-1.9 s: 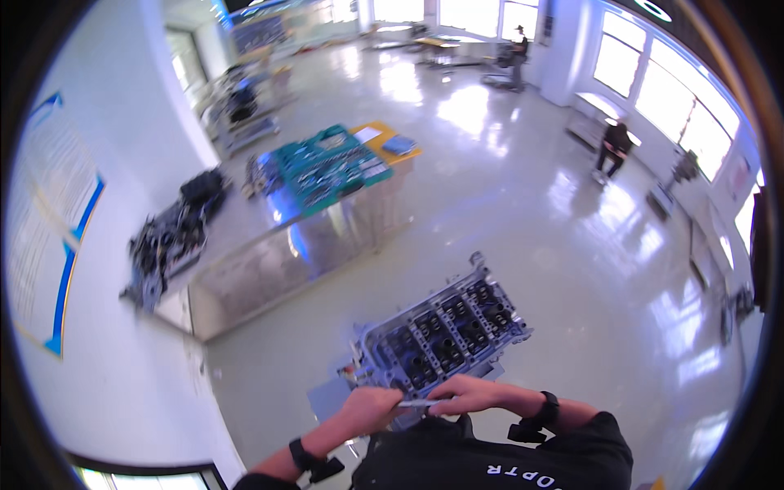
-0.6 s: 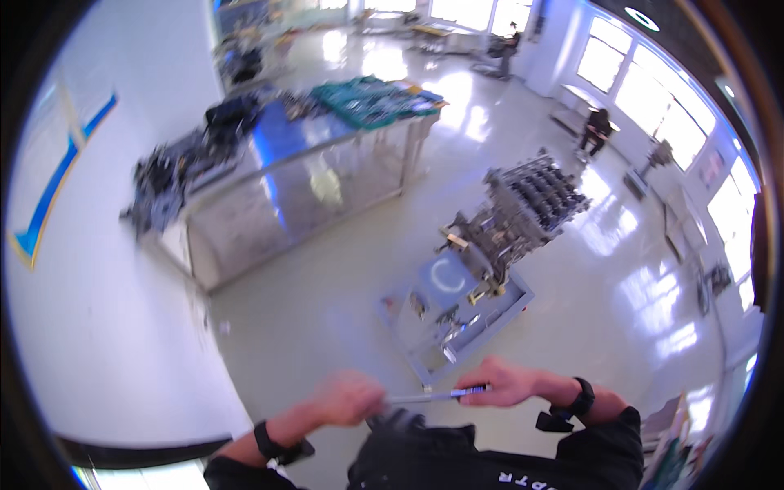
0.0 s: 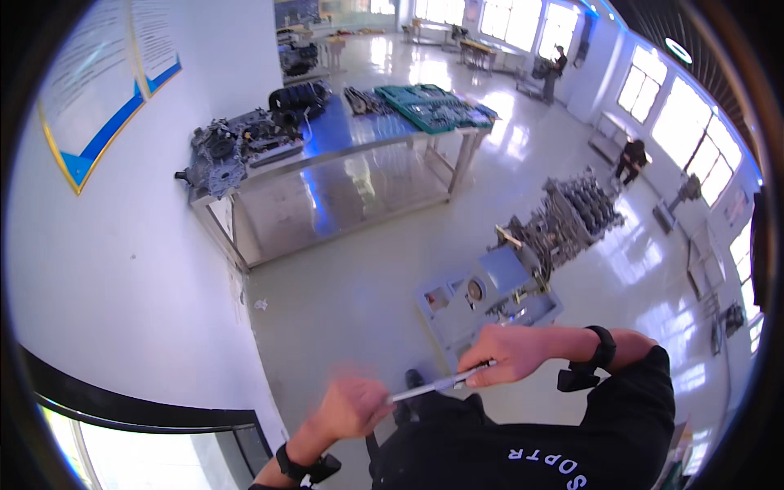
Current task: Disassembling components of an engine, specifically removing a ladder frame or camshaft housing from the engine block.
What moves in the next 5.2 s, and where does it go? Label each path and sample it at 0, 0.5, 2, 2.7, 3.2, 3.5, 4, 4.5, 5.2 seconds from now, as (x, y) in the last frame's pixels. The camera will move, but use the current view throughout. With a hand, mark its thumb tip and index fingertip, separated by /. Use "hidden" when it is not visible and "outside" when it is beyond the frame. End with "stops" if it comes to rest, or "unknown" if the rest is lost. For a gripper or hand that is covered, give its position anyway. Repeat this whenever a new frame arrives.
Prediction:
ratchet wrench with extension and socket: (439, 383) (325, 332) (404, 269) (435, 249) (450, 216) (457, 188) (452, 122) (489, 130) (534, 109)
small dark bolt: hidden hidden (351, 158) (384, 128) (400, 128) hidden hidden hidden hidden
left hand: (393, 404)/(384, 397) (281, 345)/(273, 341) (355, 156)/(355, 159) (383, 130)/(382, 129) (398, 128)/(398, 125) (399, 133)/(399, 131) (446, 115)/(445, 120) (490, 122)/(489, 125) (526, 103)/(528, 104)
right hand: (474, 380)/(468, 375) (361, 305)/(360, 309) (409, 270)/(408, 277) (436, 247)/(434, 250) (455, 214)/(453, 218) (460, 188)/(459, 195) (458, 122)/(456, 127) (489, 129)/(488, 131) (538, 112)/(538, 111)

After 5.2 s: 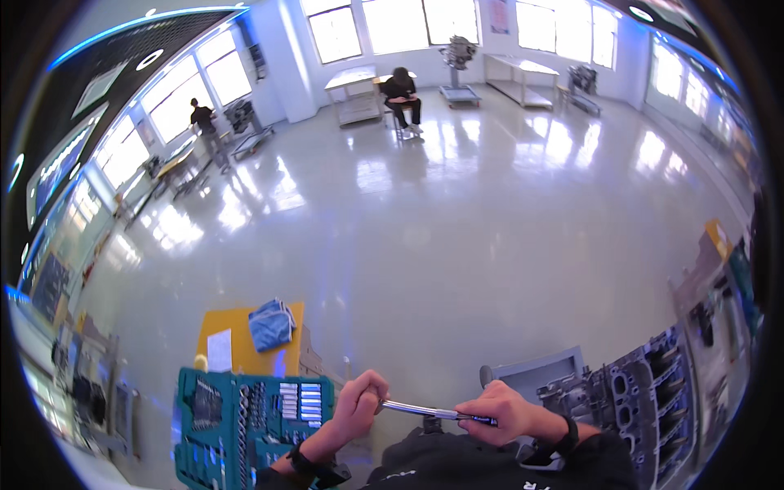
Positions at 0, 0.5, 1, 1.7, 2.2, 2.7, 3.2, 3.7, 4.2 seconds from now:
ratchet wrench with extension and socket: (435, 413) (462, 283) (548, 227) (646, 221) (693, 284) (682, 326) (701, 345) (676, 327) (678, 287)
left hand: (374, 386)/(385, 393) (415, 261)/(426, 264) (416, 263)/(412, 270) (556, 213)/(554, 217) (621, 255)/(618, 259) (649, 303)/(645, 305) (660, 326)/(656, 328) (649, 358)/(646, 357) (654, 367)/(651, 367)
right hand: (466, 421)/(459, 415) (485, 285)/(476, 282) (555, 235)/(553, 236) (648, 227)/(646, 232) (690, 276)/(686, 284) (685, 326)/(679, 331) (690, 319)/(688, 326) (680, 320)/(674, 323) (684, 317)/(674, 326)

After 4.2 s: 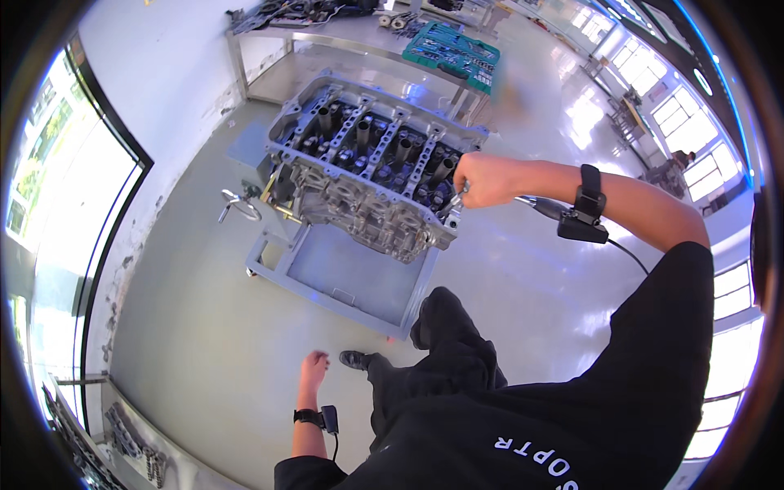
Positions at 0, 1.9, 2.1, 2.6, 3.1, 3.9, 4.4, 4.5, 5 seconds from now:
ratchet wrench with extension and socket: (521, 198) (499, 220) (494, 201) (456, 173) (455, 219) (450, 175) (431, 271) (436, 271) (464, 191)
left hand: (324, 350)/(328, 350) (474, 199)/(465, 222) (482, 205)/(477, 224) (475, 202)/(464, 208) (443, 224)/(453, 207) (460, 226)/(463, 216) (442, 227)/(438, 221) (445, 227)/(440, 220) (439, 212)/(442, 203)
right hand: (473, 197)/(468, 191) (514, 237)/(539, 230) (520, 206)/(527, 187) (457, 149)/(449, 135) (492, 226)/(475, 200) (463, 153)/(450, 115) (451, 237)/(436, 216) (453, 226)/(448, 212) (497, 200)/(506, 190)

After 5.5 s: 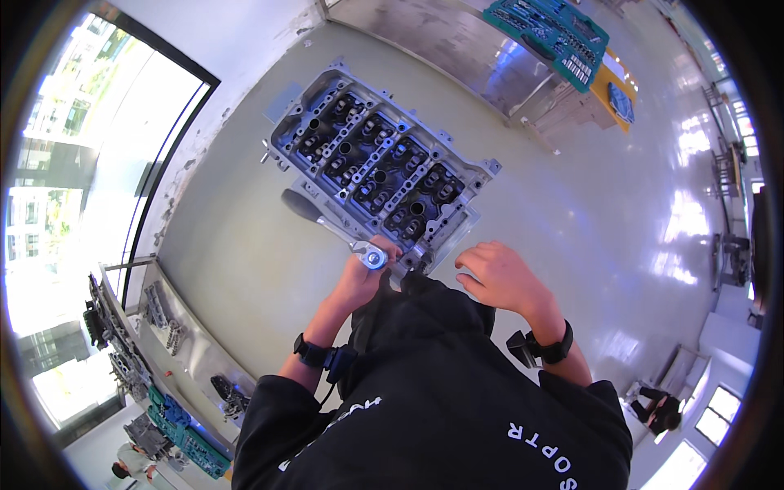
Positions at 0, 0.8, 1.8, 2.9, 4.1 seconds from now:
ratchet wrench with extension and socket: (343, 234) (218, 131) (212, 174) (271, 220) (273, 234)
left hand: (394, 258)/(394, 256) (277, 144)/(277, 141) (234, 175)/(232, 175) (274, 215)/(267, 228) (277, 231)/(268, 242)
right hand: (465, 274)/(465, 264) (468, 259)/(470, 252) (419, 255)/(433, 261) (414, 258)/(418, 258) (414, 256)/(422, 258)

